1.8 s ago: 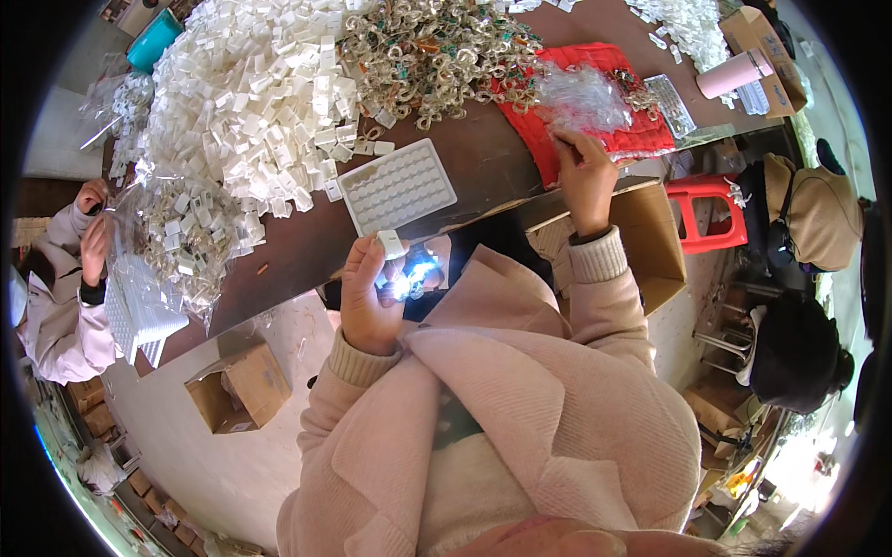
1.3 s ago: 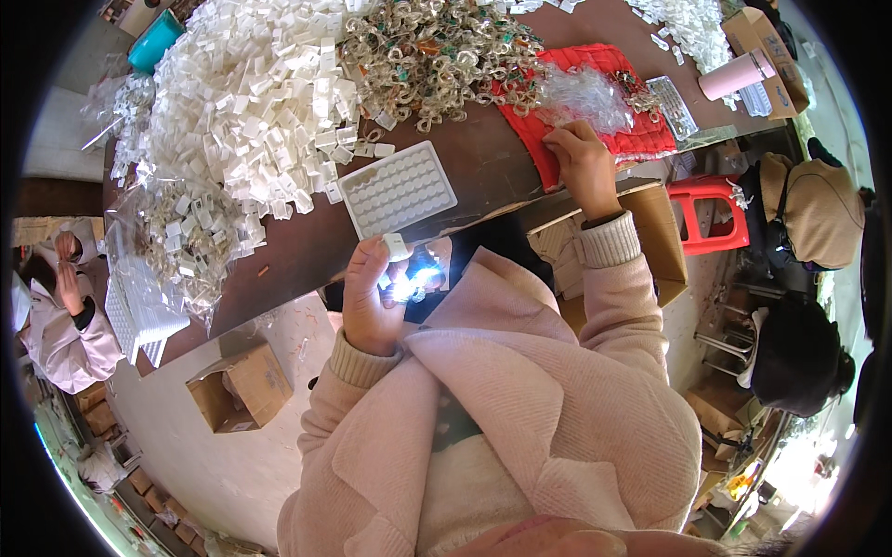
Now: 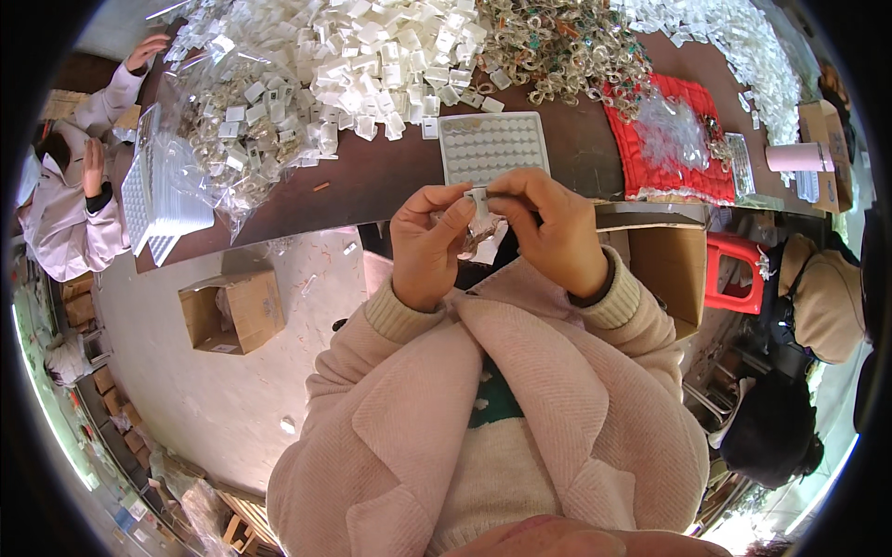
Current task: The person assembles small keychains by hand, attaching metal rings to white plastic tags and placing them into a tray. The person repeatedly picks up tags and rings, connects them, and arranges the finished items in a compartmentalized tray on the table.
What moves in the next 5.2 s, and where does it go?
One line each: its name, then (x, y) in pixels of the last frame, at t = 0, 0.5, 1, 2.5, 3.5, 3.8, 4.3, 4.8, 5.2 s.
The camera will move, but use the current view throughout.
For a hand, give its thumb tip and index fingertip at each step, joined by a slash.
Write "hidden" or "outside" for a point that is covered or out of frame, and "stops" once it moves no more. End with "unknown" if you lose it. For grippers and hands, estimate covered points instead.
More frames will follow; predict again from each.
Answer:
LED keychain with white plastic casing and metal ring: (478, 213) (472, 215) (436, 214) (449, 205) hidden hidden hidden hidden hidden
LED keychain with white plastic casing and metal ring: hidden hidden hidden hidden hidden (488, 77) (502, 173) (466, 197) (455, 199)
left hand: (466, 201)/(468, 185) (460, 207)/(460, 193) (425, 182)/(439, 175) (453, 200)/(457, 184) (471, 104)/(489, 96) (473, 97)/(487, 88) (490, 207)/(515, 192) (469, 219)/(469, 200) (468, 218)/(457, 185)
right hand: (502, 202)/(500, 192) (489, 204)/(488, 193) (483, 77)/(479, 73) (492, 209)/(467, 179) (580, 169)/(580, 150) (588, 167)/(589, 151) (530, 176)/(520, 161) (503, 203)/(504, 185) (499, 216)/(492, 199)

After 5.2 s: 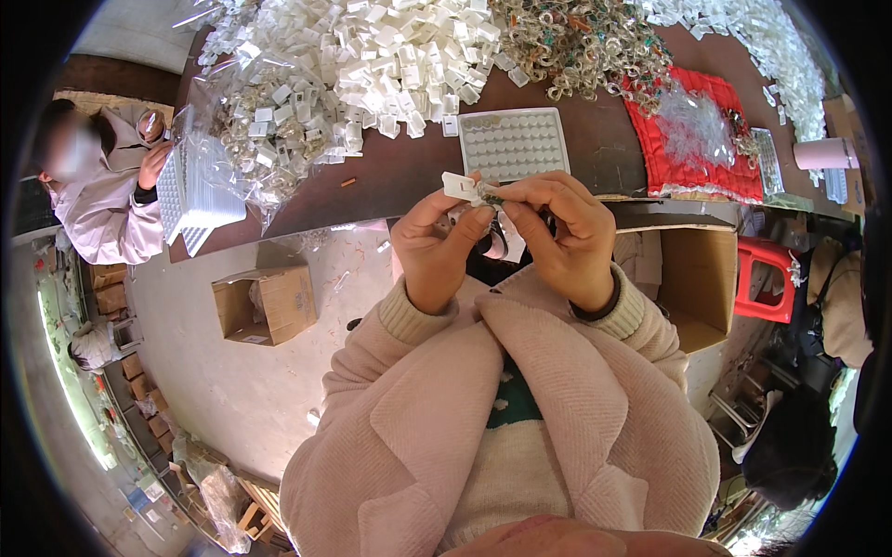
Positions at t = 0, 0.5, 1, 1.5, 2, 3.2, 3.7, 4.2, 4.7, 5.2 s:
LED keychain with white plastic casing and metal ring: (470, 192) (467, 196) (462, 194) (459, 198) (457, 197) (455, 190) (448, 186) (439, 181) (442, 181) (451, 183)
left hand: (484, 211)/(473, 179) (481, 213)/(467, 188) (470, 215)/(452, 197) (463, 222)/(442, 200) (458, 217)/(438, 202) (451, 204)/(436, 196) (439, 195)/(436, 189) (433, 194)/(427, 185) (436, 195)/(435, 179) (443, 192)/(444, 178)
right hand: (514, 209)/(505, 191) (508, 210)/(498, 193) (495, 210)/(487, 192) (490, 216)/(481, 196) (486, 225)/(476, 204) (483, 209)/(487, 193) (479, 203)/(470, 181) (498, 127)/(496, 121) (470, 193)/(449, 177) (466, 188)/(451, 175)

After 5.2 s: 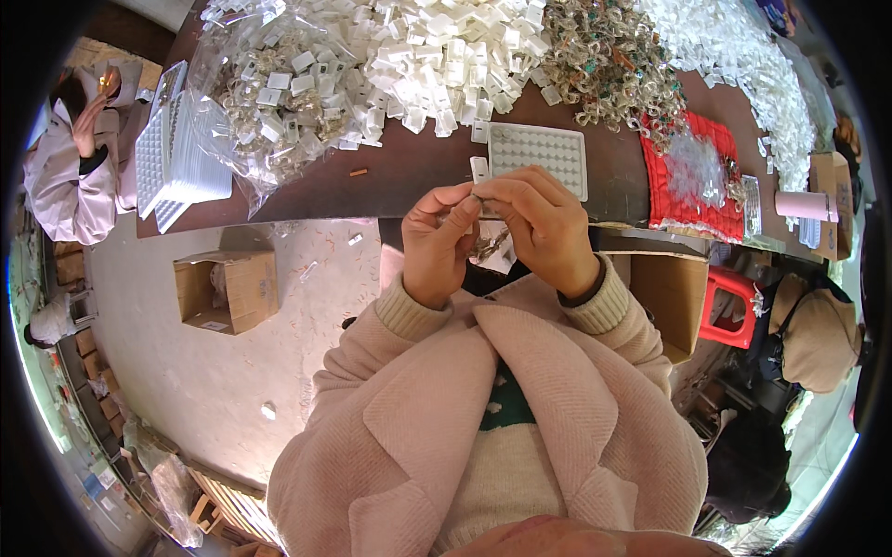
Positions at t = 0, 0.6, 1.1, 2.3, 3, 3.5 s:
LED keychain with white plastic casing and metal ring: (481, 192) (469, 183) (471, 196) (483, 248) (508, 234) (510, 233)
left hand: (467, 199)/(470, 185) (453, 188)/(458, 179) (456, 201)/(461, 191) (456, 216)/(484, 199) (492, 206)/(504, 200) (493, 205)/(505, 202)
right hand: (497, 201)/(488, 186) (509, 153)/(506, 145) (490, 212)/(483, 193) (496, 233)/(491, 216) (664, 190)/(668, 182) (663, 181)/(668, 174)

